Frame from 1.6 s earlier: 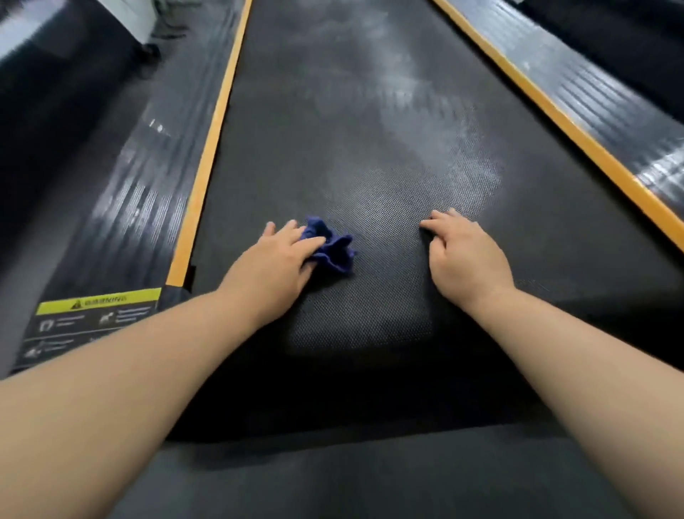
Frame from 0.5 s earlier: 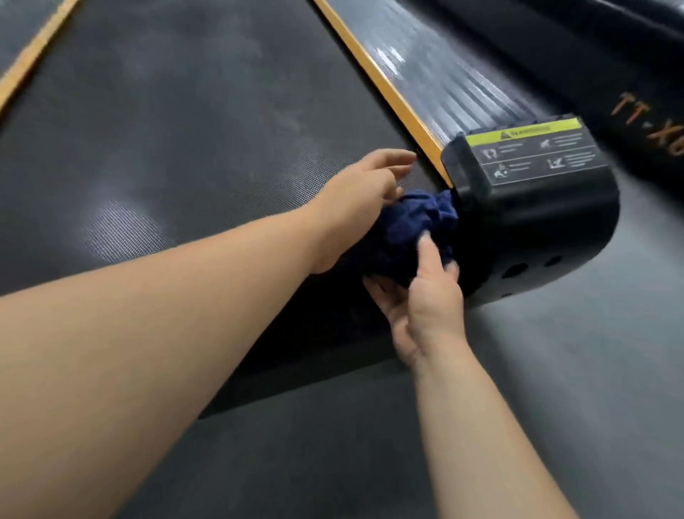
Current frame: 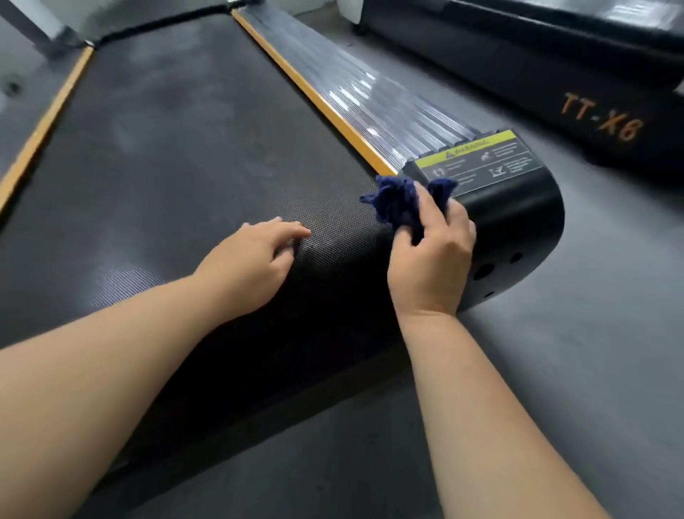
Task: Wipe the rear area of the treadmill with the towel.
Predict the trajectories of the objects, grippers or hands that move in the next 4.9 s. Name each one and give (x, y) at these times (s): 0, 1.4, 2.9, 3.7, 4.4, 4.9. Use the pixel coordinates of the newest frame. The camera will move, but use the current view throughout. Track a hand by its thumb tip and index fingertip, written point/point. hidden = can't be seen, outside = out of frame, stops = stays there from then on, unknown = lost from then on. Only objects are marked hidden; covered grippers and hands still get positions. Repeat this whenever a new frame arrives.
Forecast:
blue towel: (410, 205) (215, 272) (266, 279) (160, 322) (44, 367) outside
left hand: (286, 245)/(313, 227) (184, 283)/(196, 256) (182, 290)/(195, 271) (35, 350)/(74, 319) outside outside
right hand: (405, 224)/(416, 187) (225, 288)/(226, 264) (261, 278)/(255, 263) (168, 320)/(150, 309) (71, 367)/(48, 355) outside

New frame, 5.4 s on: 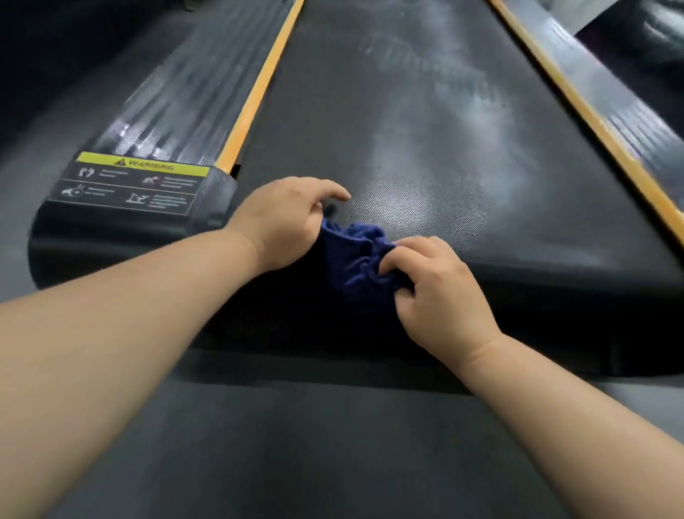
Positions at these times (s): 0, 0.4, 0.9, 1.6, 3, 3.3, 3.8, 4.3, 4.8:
blue towel: (360, 262) (336, 230) (473, 253) (649, 237) (621, 303) outside (667, 318) (628, 313) (589, 323)
left hand: (313, 207)/(346, 194) (280, 198)/(307, 187) (308, 200)/(338, 198) (642, 214)/(620, 246) (663, 265)/(648, 261) (590, 276)/(603, 256) (569, 302)/(593, 261) (574, 297)/(593, 264) (569, 301)/(585, 264)
right hand: (408, 288)/(384, 274) (314, 258)/(357, 204) (493, 244)/(487, 230) outside/(662, 192) (649, 278)/(596, 266) outside (643, 321)/(680, 311) (609, 326)/(633, 306) (586, 339)/(602, 312)

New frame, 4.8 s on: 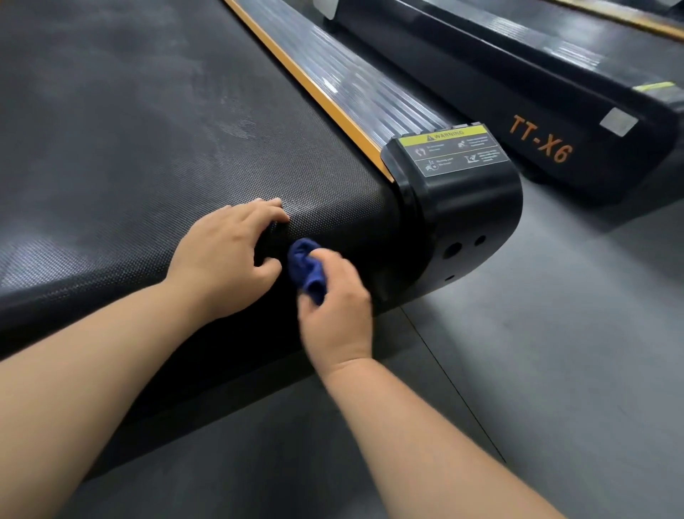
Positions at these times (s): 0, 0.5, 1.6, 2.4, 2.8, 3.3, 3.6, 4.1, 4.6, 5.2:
blue towel: (307, 269) (371, 246) (346, 280) (376, 244) (289, 253) (297, 241) (266, 261) (224, 286) (198, 333) (151, 348)
left hand: (270, 259)/(285, 215) (261, 249)/(285, 215) (288, 251)/(286, 216) (200, 256)/(208, 225) (186, 259)/(212, 222) (121, 265)/(149, 235) (97, 265)/(147, 241) (87, 275)/(147, 245) (90, 278)/(146, 246) (41, 291)/(113, 260)
right hand: (310, 286)/(313, 253) (365, 256)/(376, 232) (343, 276)/(346, 264) (357, 251)/(380, 231) (270, 265)/(289, 240) (280, 254)/(294, 228) (259, 277)/(275, 245) (223, 303)/(236, 268) (176, 340)/(194, 324) (118, 365)/(127, 343)

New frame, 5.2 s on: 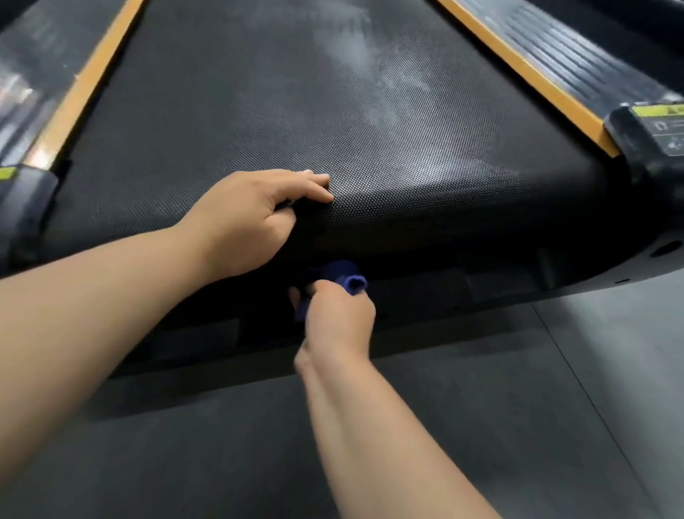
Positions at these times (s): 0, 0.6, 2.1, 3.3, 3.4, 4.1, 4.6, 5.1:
blue towel: (335, 284) (393, 270) (241, 267) (79, 267) (134, 258) (149, 311) (299, 286) (387, 281)
left hand: (281, 209)/(332, 192) (345, 294)/(405, 254) (270, 266)/(230, 261) (114, 274)/(68, 261) (160, 273)/(113, 256) (178, 305)/(149, 299) (312, 281)/(297, 273) (389, 275)/(380, 265)
right hand: (308, 292)/(314, 274) (423, 267)/(401, 237) (381, 151)/(371, 142) (249, 165)/(248, 165) (250, 167)/(250, 166) (260, 168)/(249, 164) (404, 161)/(386, 153) (413, 156)/(388, 157)

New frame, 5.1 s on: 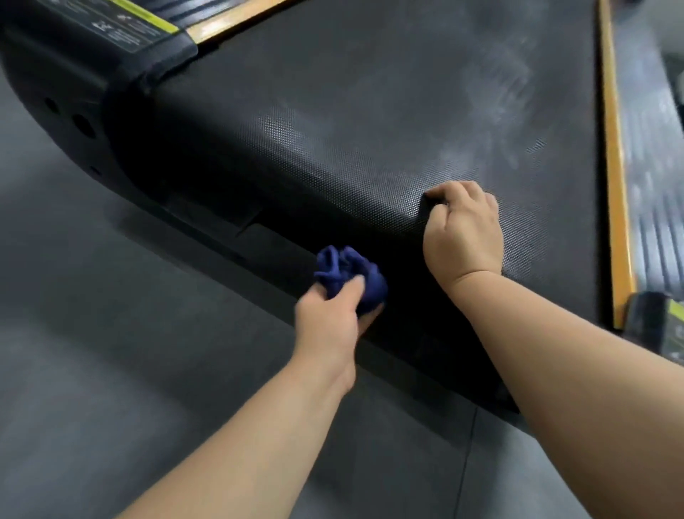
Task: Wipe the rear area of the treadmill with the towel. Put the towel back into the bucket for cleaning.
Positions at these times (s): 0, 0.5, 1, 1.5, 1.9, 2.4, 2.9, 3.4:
blue towel: (351, 277) (421, 310) (364, 272) (145, 168) hidden hidden hidden hidden
left hand: (356, 274)/(354, 262) (436, 307)/(430, 298) (370, 287)/(363, 256) (106, 154)/(157, 141) unknown
right hand: (445, 204)/(429, 193) (499, 231)/(480, 212) (501, 230)/(484, 213) (374, 227)/(380, 207) unknown

